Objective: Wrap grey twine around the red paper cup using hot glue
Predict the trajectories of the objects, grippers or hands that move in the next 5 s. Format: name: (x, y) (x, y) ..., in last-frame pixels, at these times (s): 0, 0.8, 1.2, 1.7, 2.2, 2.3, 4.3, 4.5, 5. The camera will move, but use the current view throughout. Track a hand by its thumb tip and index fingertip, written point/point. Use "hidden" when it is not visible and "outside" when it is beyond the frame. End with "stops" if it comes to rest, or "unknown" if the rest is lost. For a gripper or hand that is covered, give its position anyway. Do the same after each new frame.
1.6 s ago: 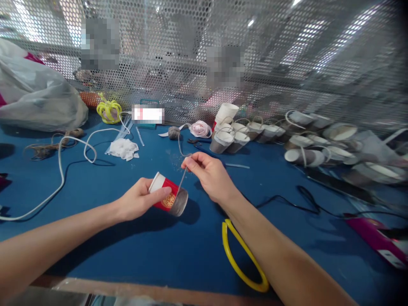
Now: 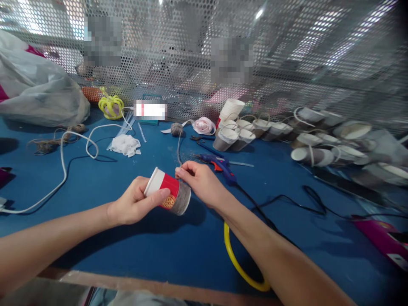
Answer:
red paper cup: (169, 191) (165, 181) (160, 175) (162, 183) (161, 186) (161, 186) (163, 178) stops
blue hot glue gun: (221, 165) (221, 165) (221, 165) (221, 165) (221, 165) (221, 165) hidden (207, 191) (207, 192)
grey twine: (179, 159) (172, 151) stops
left hand: (169, 189)/(162, 206) (165, 183)/(165, 195) (161, 170)/(165, 178) (170, 175)/(166, 182) (168, 175)/(162, 185) (168, 175)/(163, 185) (171, 171)/(166, 178) stops
right hand: (176, 168)/(179, 177) (187, 153)/(182, 169) (173, 171)/(172, 167) (169, 200)/(173, 177) (167, 201)/(171, 178) (169, 197)/(173, 177) unknown

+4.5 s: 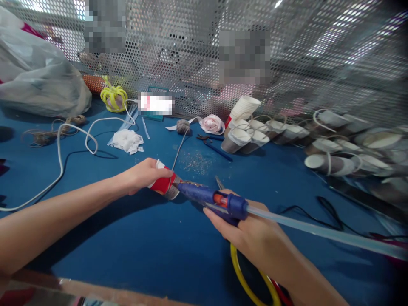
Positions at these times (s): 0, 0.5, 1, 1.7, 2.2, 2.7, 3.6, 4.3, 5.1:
blue hot glue gun: (217, 201) (216, 203) (216, 203) (218, 202) (218, 200) (219, 198) (221, 196) (222, 197) (221, 192)
left hand: (175, 175)/(170, 182) (174, 175)/(171, 182) (174, 176)/(170, 183) (174, 177)/(172, 183) (174, 176)/(172, 183) (173, 176)/(172, 184) (175, 179)/(166, 188) (175, 180)/(165, 189) (173, 183)/(164, 190)

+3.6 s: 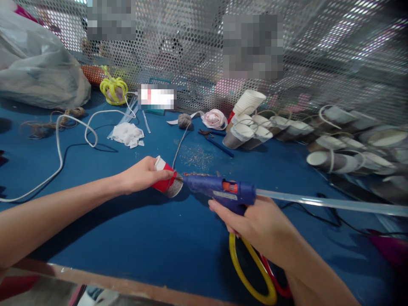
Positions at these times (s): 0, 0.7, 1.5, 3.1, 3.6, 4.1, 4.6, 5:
blue hot glue gun: (223, 190) (223, 192) (223, 186) (219, 201) (221, 185) (223, 187) (221, 199) (252, 163)
left hand: (176, 174)/(167, 182) (176, 175)/(166, 183) (174, 177)/(165, 184) (177, 175)/(178, 183) (174, 176)/(165, 182) (174, 176)/(165, 183) (178, 175)/(176, 183) (175, 172)/(162, 178)
right hand: (210, 198)/(215, 212) (210, 200)/(236, 232) (210, 196)/(232, 226) (221, 205)/(209, 212) (209, 195)/(228, 224) (210, 195)/(231, 226) (216, 210)/(207, 210) (235, 172)/(238, 179)

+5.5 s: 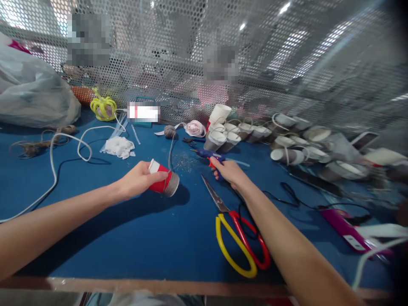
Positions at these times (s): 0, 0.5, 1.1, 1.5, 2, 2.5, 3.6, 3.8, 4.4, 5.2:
red paper cup: (163, 179) (165, 184) (170, 194) (170, 194) (164, 189) (169, 194) stops
grey twine: (171, 151) (171, 151) (172, 163) (180, 165) (187, 162) (185, 163) (180, 166) stops
left hand: (170, 176)/(158, 182) (172, 182)/(163, 190) (174, 196)/(161, 205) (175, 198)/(161, 207) (172, 181)/(158, 190) (175, 189)/(164, 198) (172, 195)/(164, 205) (173, 196)/(165, 205) (174, 193)/(167, 199) (175, 192)/(166, 200)
right hand: (209, 158)/(211, 170) (183, 160)/(176, 176) (172, 175)/(169, 176) (173, 174)/(172, 177) (184, 166)/(182, 172) (181, 167)/(181, 174) (175, 175)/(179, 183) stops

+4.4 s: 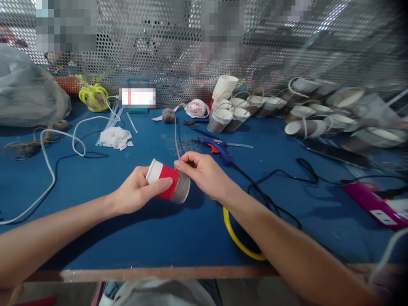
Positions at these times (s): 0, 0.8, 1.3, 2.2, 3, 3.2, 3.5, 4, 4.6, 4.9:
red paper cup: (169, 182) (168, 182) (173, 172) (167, 174) (160, 172) (159, 171) stops
blue hot glue gun: (218, 147) (218, 147) (218, 147) (218, 147) (217, 146) (217, 143) (224, 142) (211, 173) (208, 182) (207, 182)
grey twine: (178, 153) (178, 152) (180, 146) (166, 138) stops
left hand: (174, 182)/(167, 189) (174, 181)/(166, 191) (176, 173)/(165, 185) (174, 167)/(172, 173) (166, 161)/(163, 173) (166, 160)/(163, 172) (163, 158)/(160, 172) stops
right hand: (173, 161)/(181, 170) (174, 162)/(179, 171) (185, 144)/(181, 158) (173, 146)/(165, 163) (221, 154)/(225, 155) (220, 150)/(221, 145) (213, 154)/(214, 158) (201, 184)/(207, 195) (199, 192)/(205, 192) (198, 189)/(203, 191)

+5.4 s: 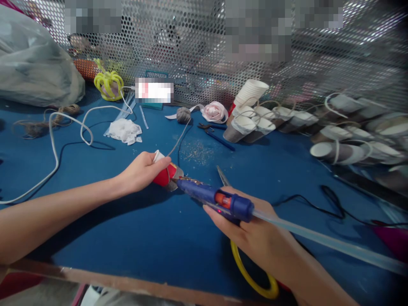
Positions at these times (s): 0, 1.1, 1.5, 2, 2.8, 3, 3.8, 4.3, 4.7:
blue hot glue gun: (219, 200) (225, 195) (227, 191) (226, 187) (220, 200) (224, 194) (223, 181) (225, 189) (229, 187)
right hand: (209, 205)/(213, 207) (213, 202)/(210, 209) (217, 203)/(211, 211) (212, 201)/(215, 213) (209, 207)/(215, 211) (212, 205)/(210, 206) (209, 192)/(233, 221) (210, 199)/(232, 222) (212, 198)/(230, 220)

